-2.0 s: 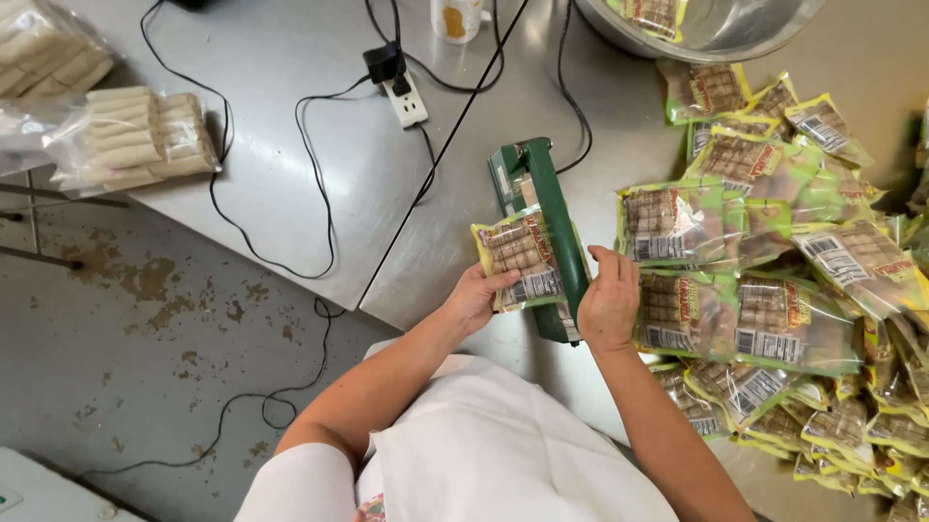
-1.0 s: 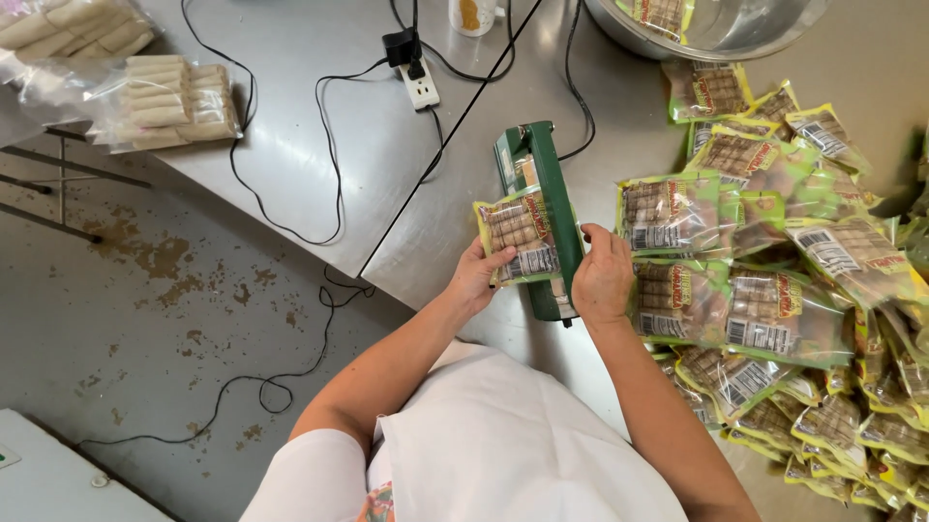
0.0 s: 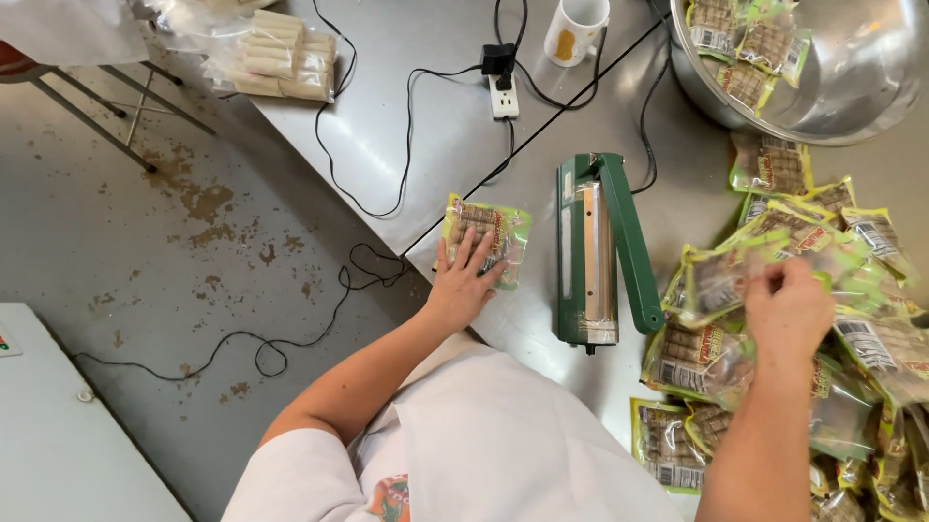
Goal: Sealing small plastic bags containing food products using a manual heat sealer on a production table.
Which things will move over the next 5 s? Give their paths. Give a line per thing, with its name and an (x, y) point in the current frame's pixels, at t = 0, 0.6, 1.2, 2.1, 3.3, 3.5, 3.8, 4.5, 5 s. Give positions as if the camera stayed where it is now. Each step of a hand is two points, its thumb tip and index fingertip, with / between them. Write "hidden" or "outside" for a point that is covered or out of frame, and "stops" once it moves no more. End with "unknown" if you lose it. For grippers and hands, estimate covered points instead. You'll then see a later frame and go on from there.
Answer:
green-edged snack bag: (733, 278) (556, 250) (576, 259) (569, 260) (481, 231) stops
green-edged snack bag: (697, 360) (697, 360) (697, 360) (697, 360) (697, 360) (701, 353) (735, 387) (568, 284) (568, 262)
left hand: (494, 292)/(505, 263) (539, 274)/(535, 251) (574, 269)/(566, 257) (568, 268)/(561, 257) (479, 255)/(442, 197) (493, 263)/(489, 203) (579, 393)/(595, 384) (564, 298)/(563, 281) (578, 275)/(573, 258)
right hand: (753, 278)/(761, 281) (618, 281)/(644, 248) (639, 263)/(632, 245) (642, 271)/(635, 240) (722, 381)/(741, 382) (710, 381)/(722, 398) (744, 377)/(754, 382) (657, 256)/(664, 250) (643, 277)/(634, 254)

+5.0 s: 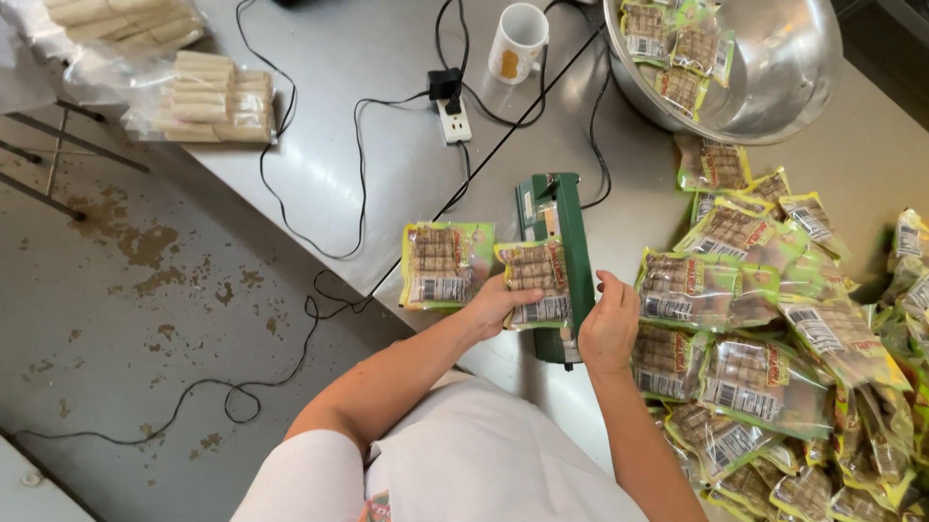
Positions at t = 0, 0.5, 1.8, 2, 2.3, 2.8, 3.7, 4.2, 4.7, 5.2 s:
green-edged snack bag: (537, 283) (534, 282) (528, 368) (509, 374) (516, 368) (493, 348) (495, 336) (508, 348) (453, 270) (437, 284)
left hand: (548, 298)/(542, 279) (547, 295)/(539, 279) (515, 368)/(496, 339) (507, 362)/(500, 364) (495, 347)/(492, 345) (475, 327)/(467, 330) (477, 330)/(480, 332) (487, 352)/(468, 329) (428, 282)/(391, 234) (414, 284)/(428, 268)
right hand: (611, 294)/(600, 273) (610, 292)/(595, 265) (521, 384)/(530, 390) (506, 377)/(515, 393) (530, 374)/(533, 393) (519, 339)/(520, 335) (507, 360)/(520, 362) (509, 377)/(515, 364) (474, 296)/(476, 284) (461, 314)/(462, 298)

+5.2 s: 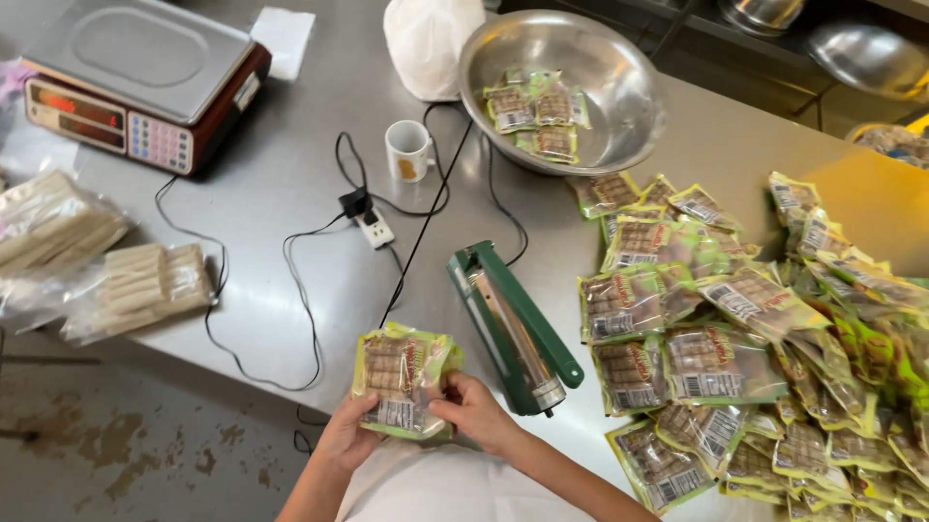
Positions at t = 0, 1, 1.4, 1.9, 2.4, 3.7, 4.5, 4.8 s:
green-edged snack bag: (405, 381) (531, 101) stops
green-edged snack bag: (623, 304) (630, 300) (621, 299) (470, 355) (495, 344) (486, 347) (425, 356) (403, 361)
left hand: (379, 393)/(389, 371) (507, 273)/(504, 257) (508, 347)/(505, 328) (467, 377)/(463, 359) (507, 357)/(498, 344) (504, 352)/(492, 350) (424, 383)/(410, 366) (437, 374)/(422, 339)
right hand: (430, 405)/(426, 389) (648, 322)/(656, 325) (649, 277)/(661, 278) (549, 340)/(559, 321) (557, 328)/(546, 321) (556, 343)/(536, 327) (688, 307)/(707, 310) (651, 261)/(665, 267)

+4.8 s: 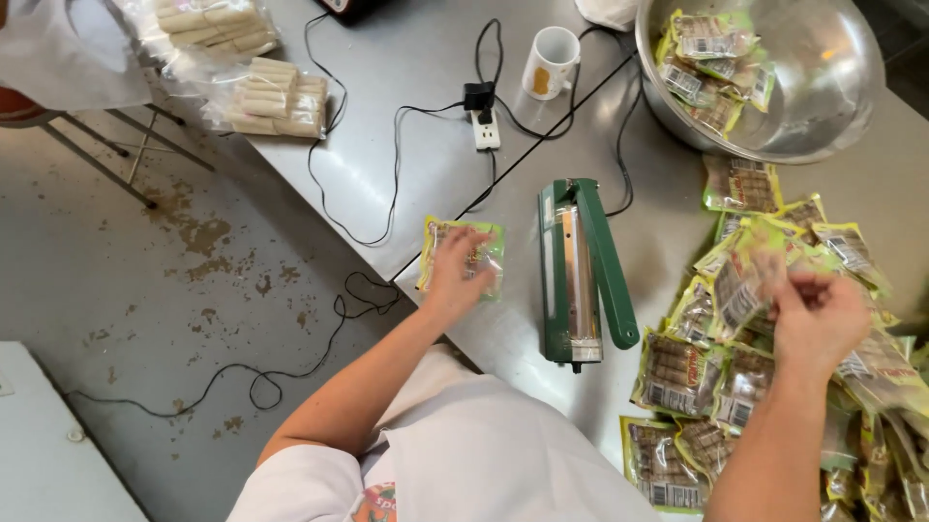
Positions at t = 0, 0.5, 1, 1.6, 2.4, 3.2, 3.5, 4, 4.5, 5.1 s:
green-edged snack bag: (755, 278) (554, 266) (561, 276) (546, 280) (547, 281) (463, 252) stops
green-edged snack bag: (763, 259) (763, 259) (763, 259) (763, 259) (763, 259) (763, 259) (767, 262) (765, 265) (605, 257) (560, 281)
left hand: (493, 274)/(492, 237) (539, 261)/(547, 252) (570, 282)/(564, 269) (560, 287)/(554, 269) (568, 290)/(542, 271) (462, 263)/(417, 218) (485, 282)/(483, 237) (502, 301)/(504, 287) (525, 250)/(574, 256) (560, 281)/(560, 273)
right hand: (772, 257)/(785, 270) (606, 300)/(630, 280) (625, 276)/(616, 261) (619, 292)/(612, 267) (619, 295)/(608, 271) (774, 302)/(771, 305) (780, 283)/(777, 295) (791, 309)/(804, 301) (678, 257)/(707, 245) (631, 279)/(622, 265)

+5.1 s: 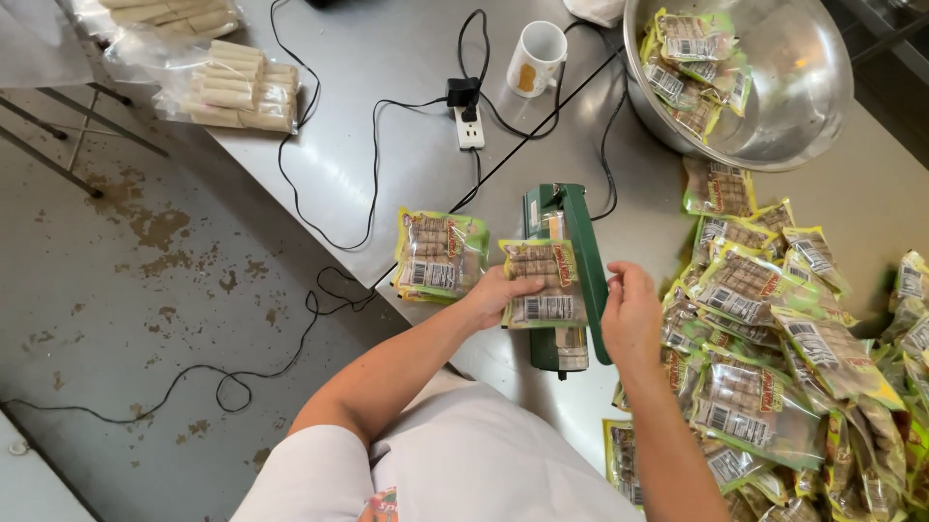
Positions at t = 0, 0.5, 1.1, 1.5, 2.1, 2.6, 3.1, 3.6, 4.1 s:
green-edged snack bag: (546, 283) (531, 280) (531, 279) (532, 284) (438, 248) (431, 242) stops
green-edged snack bag: (750, 289) (750, 289) (750, 289) (750, 289) (746, 284) (646, 265) (539, 297) (530, 284) (529, 284)
left hand: (547, 284)/(546, 275) (543, 283)/(538, 274) (544, 288)/(538, 271) (534, 293)/(526, 274) (446, 260)/(398, 205) (565, 319)/(591, 295) (535, 303)/(533, 292) (543, 284)/(540, 275) (544, 283)/(541, 272)
right hand: (618, 283)/(609, 268) (608, 303)/(595, 276) (603, 300)/(593, 273) (664, 289)/(665, 279) (753, 321)/(760, 320) (704, 283)/(728, 282) (611, 287)/(612, 270) (600, 301)/(593, 279) (604, 299)/(592, 271)

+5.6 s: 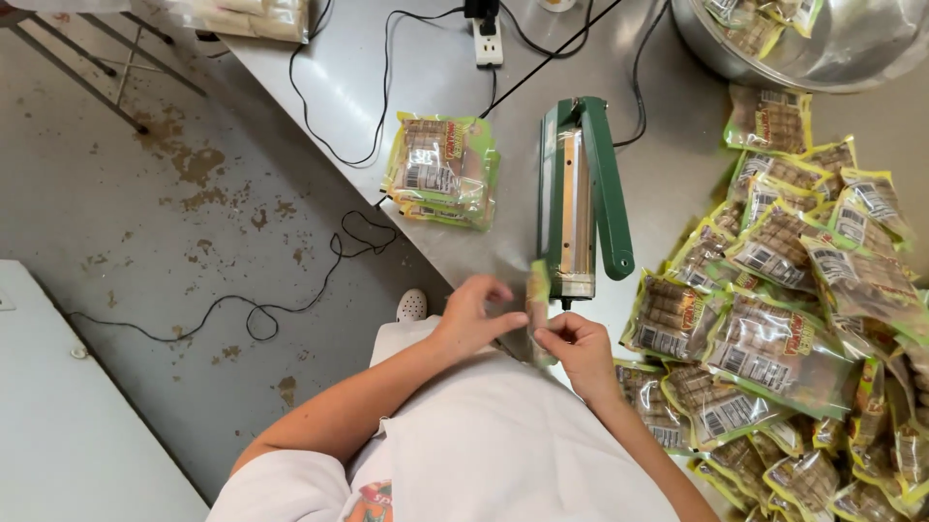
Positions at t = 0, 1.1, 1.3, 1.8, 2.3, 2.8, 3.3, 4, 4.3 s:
green-edged snack bag: (539, 310) (460, 197) (450, 205) (677, 30) outside stops
green-edged snack bag: (768, 119) (768, 119) (768, 119) (768, 119) (768, 119) (768, 119) (806, 124) (525, 196) (549, 190)
left hand: (526, 319)/(508, 298) (428, 158)/(406, 155) (413, 153)/(406, 145) outside (718, 30)/(724, 18) outside (602, 67)/(592, 67) (499, 206)/(520, 200) (541, 207)/(549, 192)
right hand: (537, 331)/(543, 335) (482, 187)/(495, 185) (476, 190)/(469, 194) outside (825, 164)/(819, 157) (726, 143)/(719, 151) (842, 125)/(843, 136) (660, 204)/(667, 207) (637, 203)/(632, 201)

